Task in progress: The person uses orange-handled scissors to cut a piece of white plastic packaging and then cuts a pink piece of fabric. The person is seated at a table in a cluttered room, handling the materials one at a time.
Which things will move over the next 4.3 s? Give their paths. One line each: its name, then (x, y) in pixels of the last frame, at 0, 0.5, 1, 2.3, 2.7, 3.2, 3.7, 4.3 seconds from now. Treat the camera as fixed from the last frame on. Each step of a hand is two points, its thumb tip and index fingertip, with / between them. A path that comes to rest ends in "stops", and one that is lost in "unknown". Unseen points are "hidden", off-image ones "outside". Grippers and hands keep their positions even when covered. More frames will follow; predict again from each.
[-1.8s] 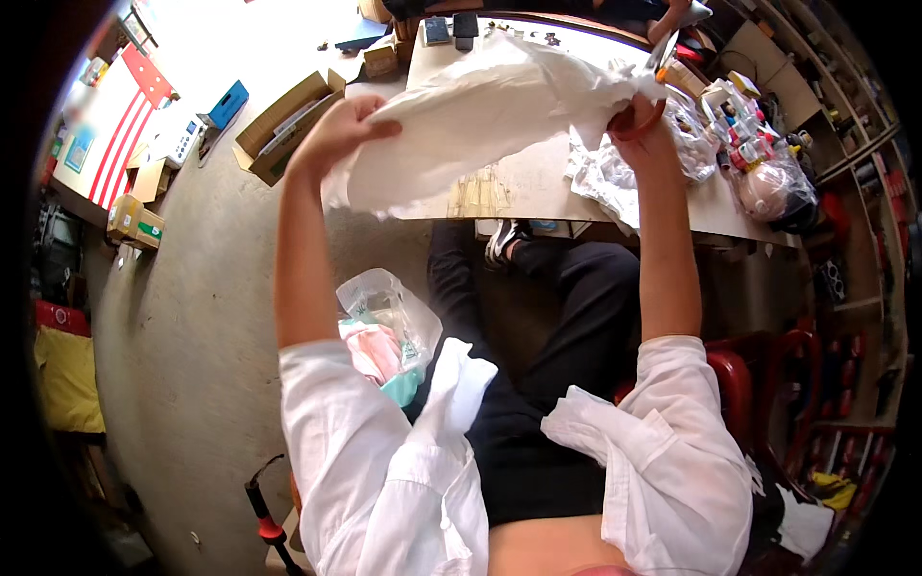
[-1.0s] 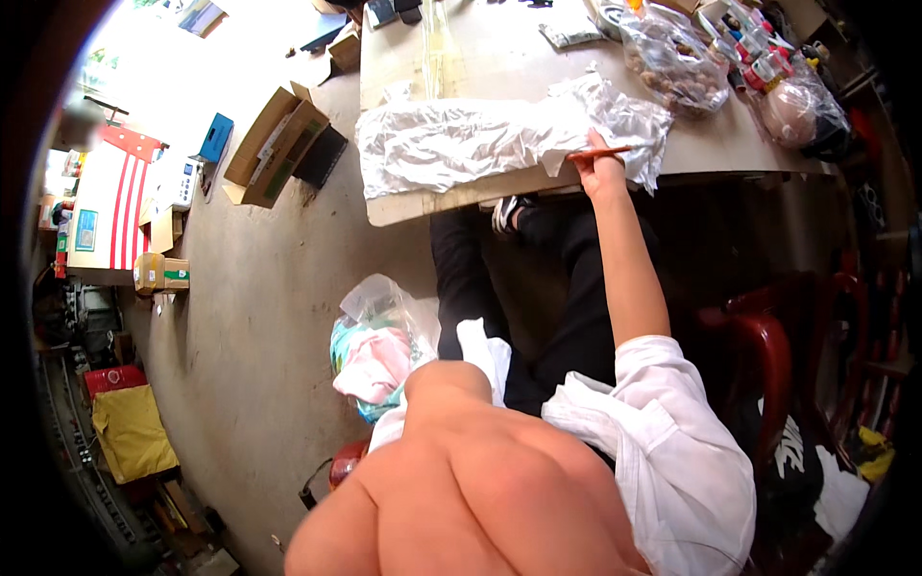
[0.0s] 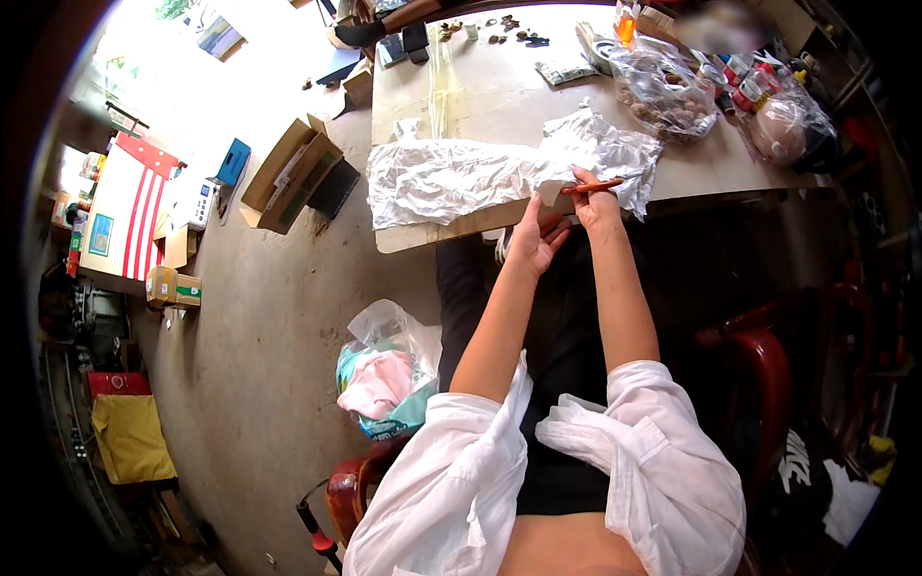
orange-handled scissors: (602, 184) (611, 182) (508, 276) (502, 243) (507, 240) (505, 237) (513, 228) (512, 228)
left hand: (531, 191)/(553, 210) (495, 178)/(498, 178) (494, 197)/(491, 197) (497, 194)/(500, 200) (501, 186)/(506, 196) (498, 191)/(504, 200) (499, 194)/(512, 205) (506, 205)/(511, 218)
right hand: (574, 169)/(578, 166) (578, 164)/(591, 183) (488, 284)/(497, 298) (496, 231)/(494, 265) (504, 227)/(494, 261) (502, 228)/(487, 261) (506, 213)/(494, 243) (512, 208)/(505, 239)

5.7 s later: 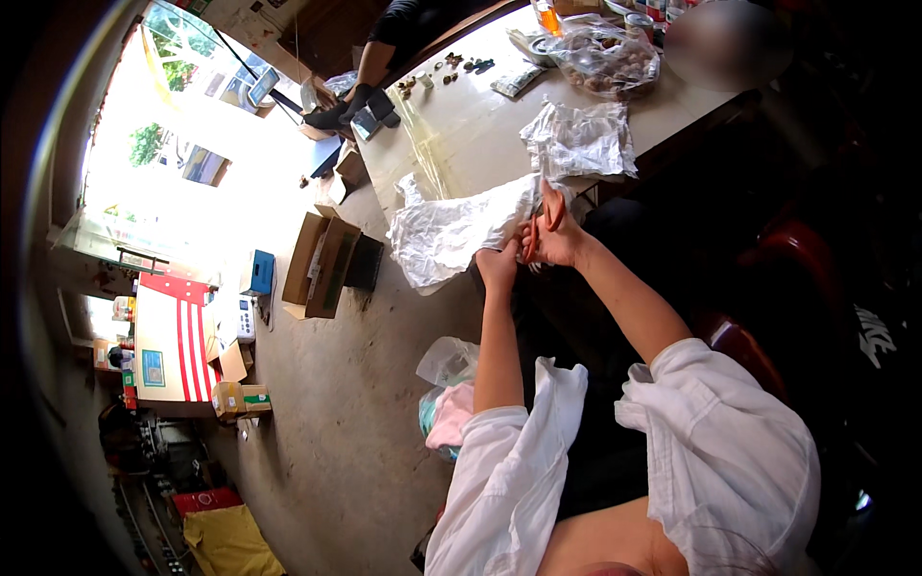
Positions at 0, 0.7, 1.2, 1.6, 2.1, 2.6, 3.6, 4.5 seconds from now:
orange-handled scissors: (542, 213) (554, 175) (559, 211) (595, 183) (618, 74) (651, 134) (639, 127) (600, 146)
small white cloth piece: hidden (536, 241) (534, 238) (539, 220) (527, 117) (570, 133) (560, 138) (524, 161)
left hand: (512, 238)/(512, 232) (508, 232)/(503, 230) (488, 212)/(521, 211) (502, 217)/(529, 206) (522, 238)/(541, 232) (517, 254)/(525, 245) (525, 251)/(529, 240) (520, 246)/(519, 241)
right hand: (545, 182)/(523, 228) (545, 150)/(545, 174) (524, 226)/(546, 222) (566, 185)/(581, 182) (587, 68)/(590, 62) (624, 138)/(634, 142) (619, 140)/(637, 138) (573, 153)/(588, 157)

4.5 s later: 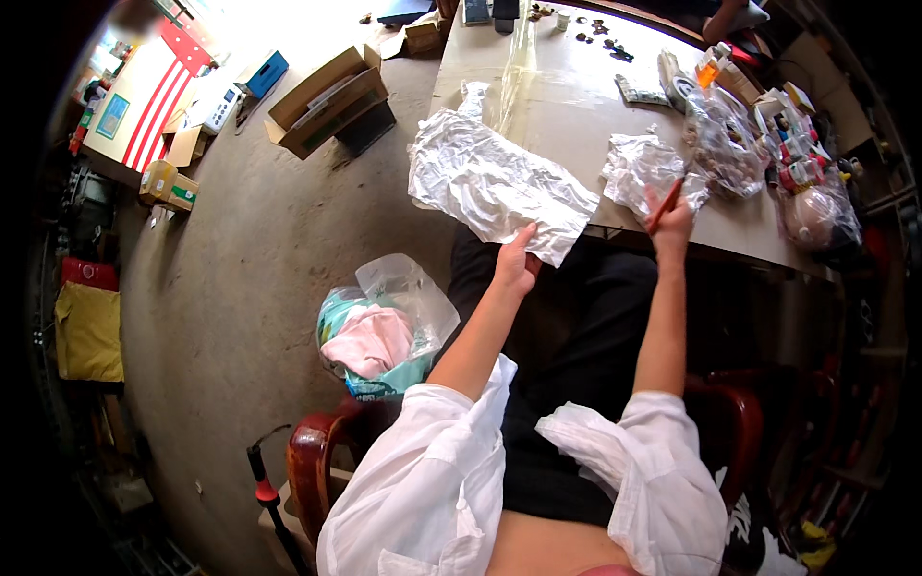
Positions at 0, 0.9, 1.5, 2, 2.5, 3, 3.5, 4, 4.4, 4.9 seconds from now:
orange-handled scissors: (667, 204) (639, 230) (546, 271) (547, 242) (549, 242) (557, 231) (535, 218) stops
long crumpled white cloth: (497, 187) (531, 175) (533, 178) (529, 175) (530, 171) stops
left hand: (533, 225)/(533, 218) (536, 191)/(532, 195) (543, 204)/(538, 209) (532, 196)/(531, 205) (500, 177)/(492, 197) (522, 175)/(525, 167) (514, 174)/(520, 166) (526, 192)/(527, 183) (526, 189)/(527, 178) (524, 196)/(524, 175)
right hand: (643, 190)/(649, 203) (623, 212)/(630, 227) (537, 269)/(529, 285) (540, 231)/(533, 254) (551, 228)/(530, 253) (568, 212)/(536, 244) (537, 199)/(519, 233) (533, 210)/(523, 245) stops

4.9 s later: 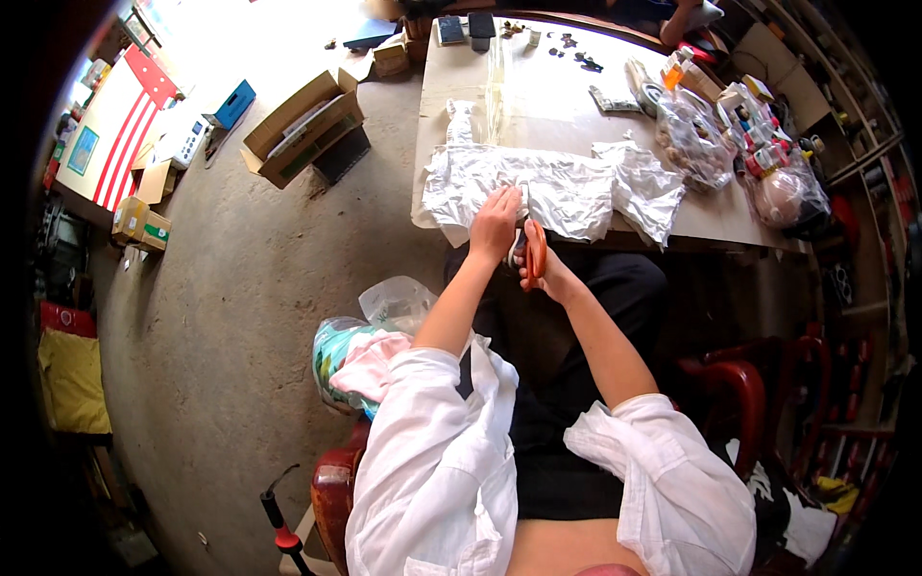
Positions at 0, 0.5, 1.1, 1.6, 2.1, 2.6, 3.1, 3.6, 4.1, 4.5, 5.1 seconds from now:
orange-handled scissors: (532, 236) (541, 236) (536, 233) (539, 233) (529, 231) (536, 243) (545, 247) (547, 254) (535, 258) (539, 260) (533, 255)
left hand: (516, 211)/(514, 191) (534, 222)/(517, 199) (524, 233)/(514, 204) (538, 210)/(504, 202) (534, 218)/(516, 210) (526, 221)/(521, 215) (521, 226)/(521, 220) stops
right hand: (529, 223)/(521, 255) (534, 221)/(532, 253) (528, 207)/(522, 251) (544, 201)/(526, 247) (538, 201)/(525, 243) (536, 224)/(527, 254) (550, 222)/(533, 259) (565, 225)/(522, 268) (537, 230)/(534, 262) (540, 238)/(532, 270) (544, 223)/(529, 258)

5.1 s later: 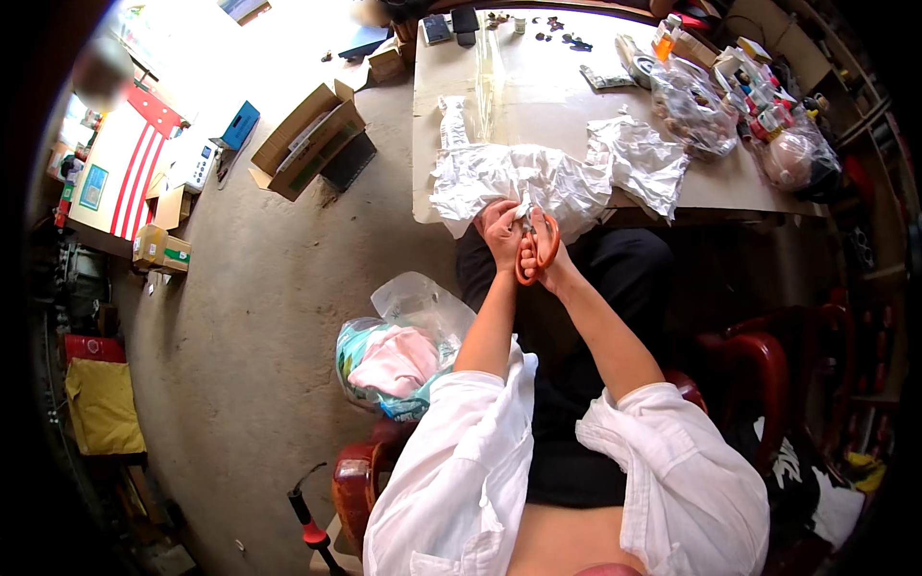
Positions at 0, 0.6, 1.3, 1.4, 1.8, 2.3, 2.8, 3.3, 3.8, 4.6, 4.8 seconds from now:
orange-handled scissors: (534, 239) (569, 253) (571, 249) (552, 261) (549, 257) (565, 281) (553, 282) (556, 280) (540, 281) (560, 223) (565, 226)
long crumpled white cloth: (519, 181) (513, 172) (515, 176) (516, 175) (508, 177) (481, 188) (481, 188) (481, 188) (506, 172) (522, 164) (524, 163)
small white cloth piece: hidden hidden hidden hidden hidden (605, 173) (639, 157) stops
left hand: (520, 218)/(521, 209) (488, 202)/(499, 183) (511, 179)/(521, 167) (514, 179)/(517, 173) (501, 164)/(486, 165) (603, 131)/(595, 123) (606, 103)/(606, 110) (524, 179)/(518, 161) (476, 191)/(483, 181) (517, 181)/(505, 177) (502, 179)/(506, 177)
right hand: (542, 206)/(532, 242) (578, 223)/(552, 260) (577, 232)/(552, 260) (558, 242)/(534, 272) (555, 239)/(531, 268) (569, 272)/(542, 293) (553, 269)/(532, 287) (552, 271)/(536, 284) (535, 273)/(521, 296) (568, 194)/(539, 230) (573, 201)/(546, 234)

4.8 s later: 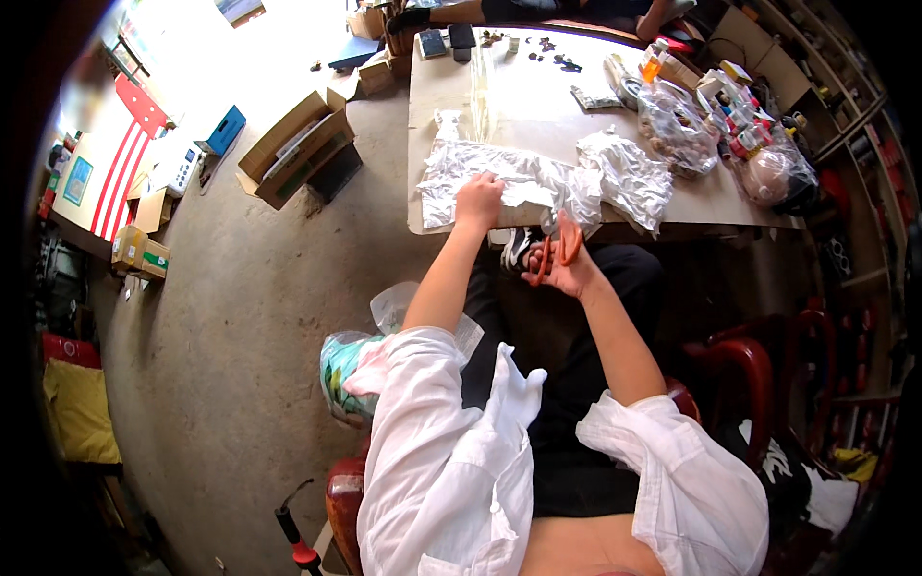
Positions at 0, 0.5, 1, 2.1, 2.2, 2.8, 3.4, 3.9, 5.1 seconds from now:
orange-handled scissors: (556, 239) (518, 228) (529, 222) (543, 219) (542, 224) (550, 267) (570, 270) (574, 270) (558, 284)
long crumpled white cloth: (509, 180) (499, 195) (506, 191) (508, 191) (508, 193) (519, 209) (539, 219) (537, 237) (503, 249)
left hand: (493, 194)/(497, 192) (482, 199)/(488, 193) (519, 219)/(505, 189) (517, 211)/(518, 201) (517, 213)/(519, 202) (530, 232)/(533, 215) (531, 239)/(543, 224) (540, 259)/(547, 246) (499, 272)/(513, 254)
right hand: (564, 214)/(537, 247) (524, 205)/(498, 242) (530, 191)/(514, 233) (553, 184)/(533, 224) (553, 186)/(535, 225) (562, 238)/(532, 271) (584, 237)/(561, 273) (589, 248)/(546, 276) (578, 255)/(537, 295)

